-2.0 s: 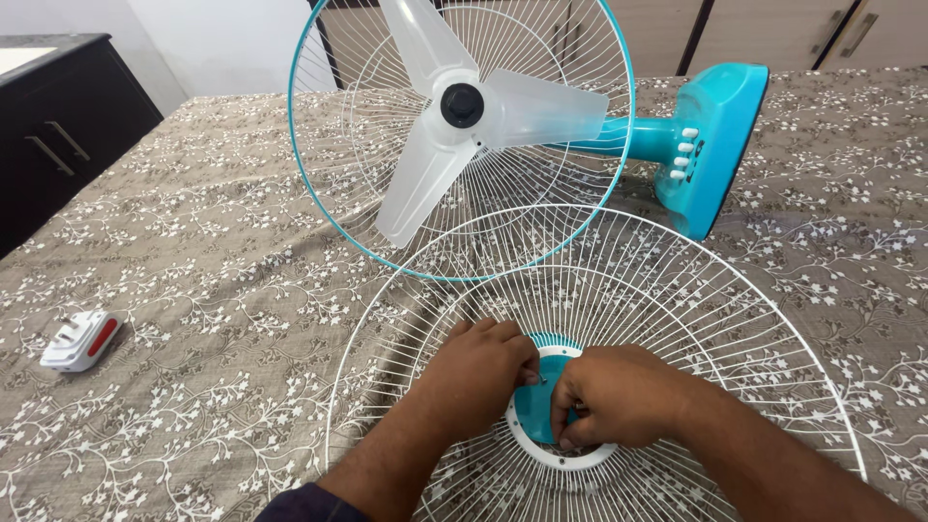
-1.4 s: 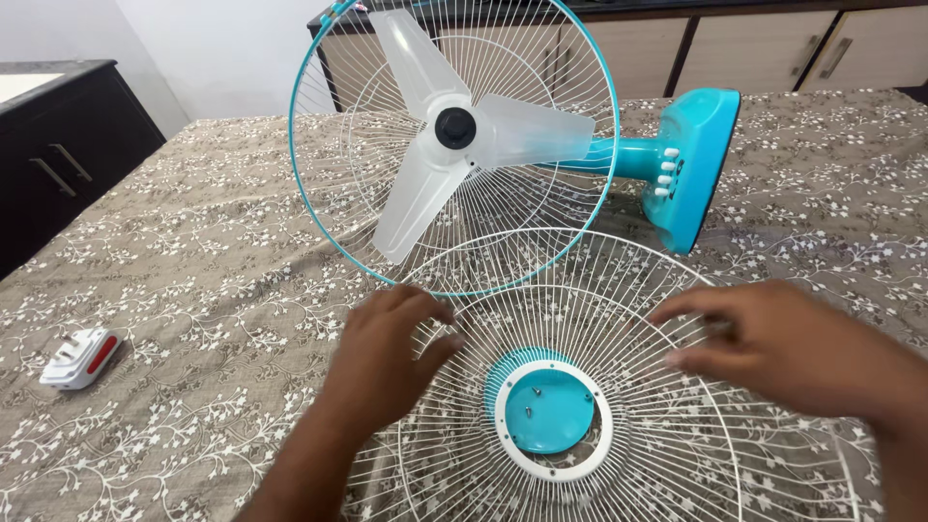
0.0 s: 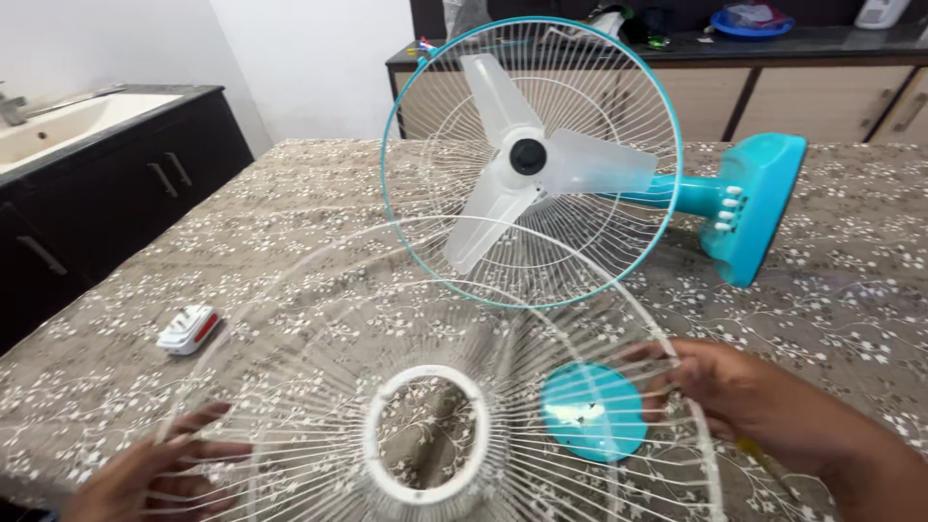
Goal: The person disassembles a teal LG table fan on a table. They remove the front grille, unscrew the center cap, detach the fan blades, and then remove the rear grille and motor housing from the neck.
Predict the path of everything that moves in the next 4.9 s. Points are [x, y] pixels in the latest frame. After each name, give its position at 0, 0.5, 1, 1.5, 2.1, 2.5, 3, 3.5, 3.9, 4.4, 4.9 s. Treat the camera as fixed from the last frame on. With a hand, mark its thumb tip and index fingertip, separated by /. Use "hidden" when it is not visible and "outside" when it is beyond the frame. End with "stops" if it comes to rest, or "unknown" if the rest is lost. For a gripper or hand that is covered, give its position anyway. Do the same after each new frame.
white wire front grille: [426, 428] [195, 399] [232, 380] [198, 257] [292, 244] [303, 237] stops
round teal center cap: [594, 412] [597, 413] [561, 427] [515, 412] [515, 417] [471, 409] [420, 392] [285, 369] [232, 362] stops
yellow screwdriver: [757, 457] hidden hidden hidden [583, 385] [536, 372] [514, 372] [492, 373] [495, 370] [497, 376] [671, 413]
left hand: [199, 419]/[235, 416] [18, 486]/[49, 472] [1, 476]/outside [90, 376]/[67, 385] [225, 288]/[223, 313] [237, 318]/[241, 323] [380, 396]/[386, 391] [246, 387]/[239, 379] [184, 382]/[171, 379] [174, 383]/[157, 386] [191, 372]/[185, 375]
right hand: [685, 347]/[642, 361] [610, 393]/[622, 370] [590, 394]/[604, 394] [547, 383]/[557, 391] [549, 390]/[559, 402] [505, 380]/[518, 389] [463, 371]/[468, 383] [458, 381]/[474, 388] [457, 379]/[476, 386] [466, 388]/[478, 389] [612, 345]/[604, 343]

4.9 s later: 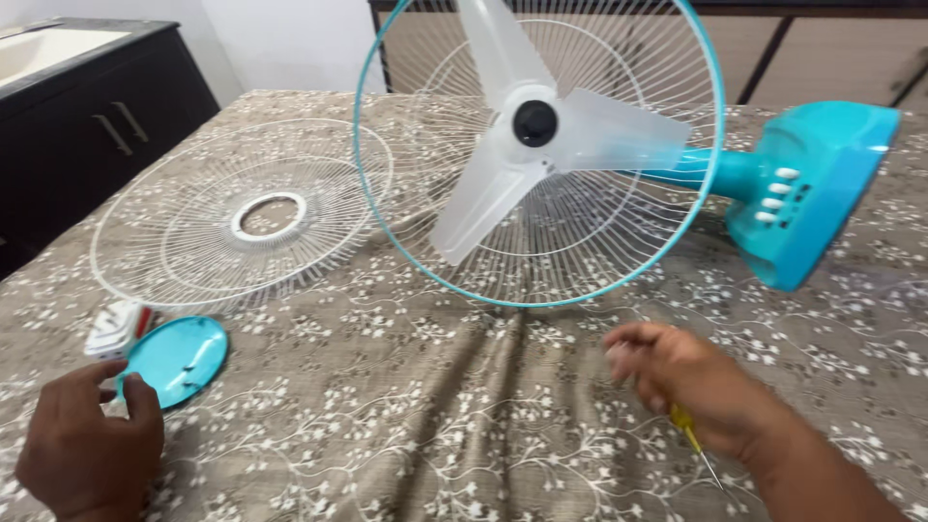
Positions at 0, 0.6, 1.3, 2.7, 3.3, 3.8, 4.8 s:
yellow screwdriver: [690, 435] [736, 378] [717, 361] [694, 308] [674, 308] [674, 315] [705, 342]
teal table fan body with rear grille: [606, 152] [606, 152] [589, 137] [579, 165] [600, 160] [600, 176] [606, 177]
left hand: [126, 382]/[118, 385] [422, 276]/[410, 270] [448, 268]/[434, 249] [428, 278]/[414, 226] [416, 268]/[412, 214] [429, 274]/[422, 227] [355, 293]/[351, 290]
right hand: [624, 353]/[613, 347] [728, 308]/[682, 311] [699, 302]/[649, 303] [659, 279]/[650, 244] [662, 282]/[662, 256] [655, 290]/[650, 266] [683, 288]/[670, 289]

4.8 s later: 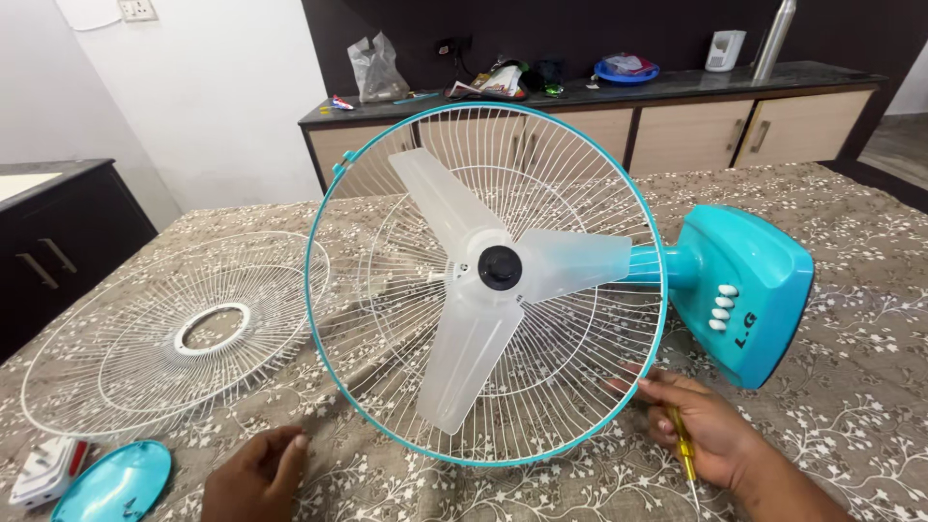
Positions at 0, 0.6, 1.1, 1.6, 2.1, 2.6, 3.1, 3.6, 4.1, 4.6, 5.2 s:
yellow screwdriver: [684, 455] [713, 456] [699, 502] [480, 503] [231, 451] [233, 455] stops
black blade lock nut: [499, 267] [499, 267] [499, 267] [499, 267] [499, 267] [499, 267] [499, 267] [513, 274] stops
left hand: [303, 443]/[299, 435] [262, 476]/[227, 458] [292, 511]/[272, 474] [411, 500]/[411, 491] [226, 469]/[211, 455] [286, 413]/[265, 399] [527, 361]/[455, 270] [520, 357]/[477, 279] [521, 360]/[479, 280] stops
right hand: [644, 380]/[632, 380] [729, 373]/[669, 380] [685, 422]/[666, 414] [483, 470]/[467, 435] [529, 486]/[528, 443] [537, 422]/[540, 397] [529, 318]/[538, 282] [494, 295]/[522, 266] [496, 297]/[522, 264] [497, 295]/[531, 266] [493, 278]/[542, 282]

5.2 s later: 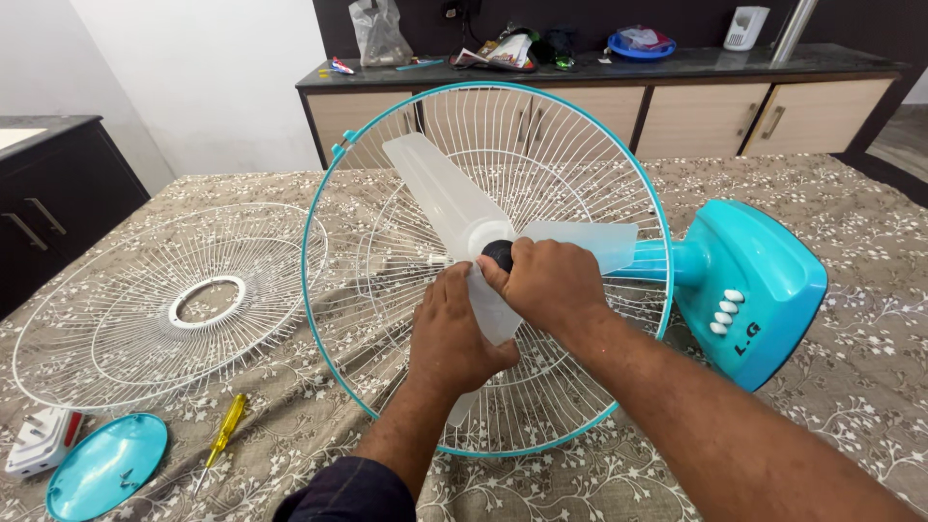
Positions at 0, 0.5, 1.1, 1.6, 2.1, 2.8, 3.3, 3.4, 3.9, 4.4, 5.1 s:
left hand: [509, 346]/[465, 264] [505, 347]/[465, 266] [501, 344]/[464, 265] [513, 344]/[464, 271] [502, 407]/[489, 315] [367, 334]/[375, 324] [476, 399]/[492, 406] [493, 403]/[493, 404] [444, 407]/[401, 349] [439, 415]/[402, 349] [436, 420]/[405, 350]
right hand: [479, 263]/[528, 269] [484, 278]/[528, 266] [486, 280]/[518, 257] [478, 266]/[516, 275] [496, 285]/[512, 230] [495, 283]/[486, 256] [475, 278]/[520, 259] [479, 284]/[517, 250] [490, 309]/[523, 278] [489, 315]/[535, 301] [483, 309]/[522, 270]

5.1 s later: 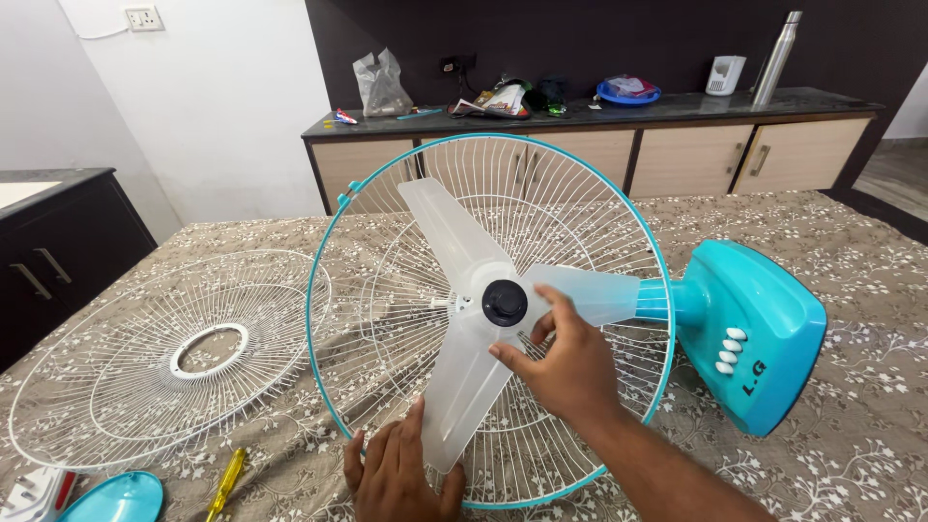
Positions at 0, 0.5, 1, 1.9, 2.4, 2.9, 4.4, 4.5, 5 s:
black blade lock nut: [505, 303] [505, 304] [506, 304] [506, 303] [506, 298] [524, 305] [682, 473] stops
left hand: [446, 470]/[413, 396] [444, 469]/[414, 395] [443, 472]/[416, 396] [444, 462]/[419, 400] [443, 459]/[418, 398] [446, 459]/[418, 398] [458, 371]/[424, 349] [455, 364]/[450, 353] [471, 377]/[476, 371]
right hand: [492, 352]/[529, 312] [493, 350]/[541, 284] [493, 350]/[538, 315] [487, 337]/[520, 277] [499, 329]/[512, 276] [501, 320]/[521, 310] [563, 390]/[577, 380] [535, 365]/[540, 377] [521, 302]/[502, 316]

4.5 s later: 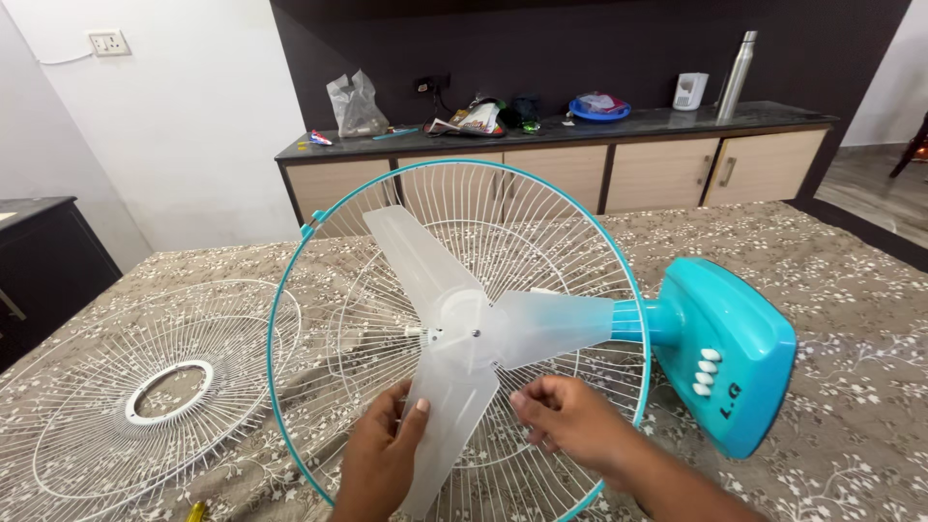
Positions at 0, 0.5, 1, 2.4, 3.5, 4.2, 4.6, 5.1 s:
translucent three-blade propeller: [468, 335] [479, 326] [484, 327] [39, 426] [197, 401] stops
black blade lock nut: [664, 503] [664, 503] [664, 503] [664, 503] [664, 503] [675, 513] outside outside
left hand: [425, 401]/[421, 387] [443, 413]/[449, 405] [459, 422]/[453, 404] outside outside outside outside/[692, 513] outside
right hand: [508, 399]/[514, 411] [492, 333]/[474, 347] [492, 334]/[486, 336] outside outside [702, 510]/[706, 489] outside/[701, 492] [702, 521]/[700, 496]

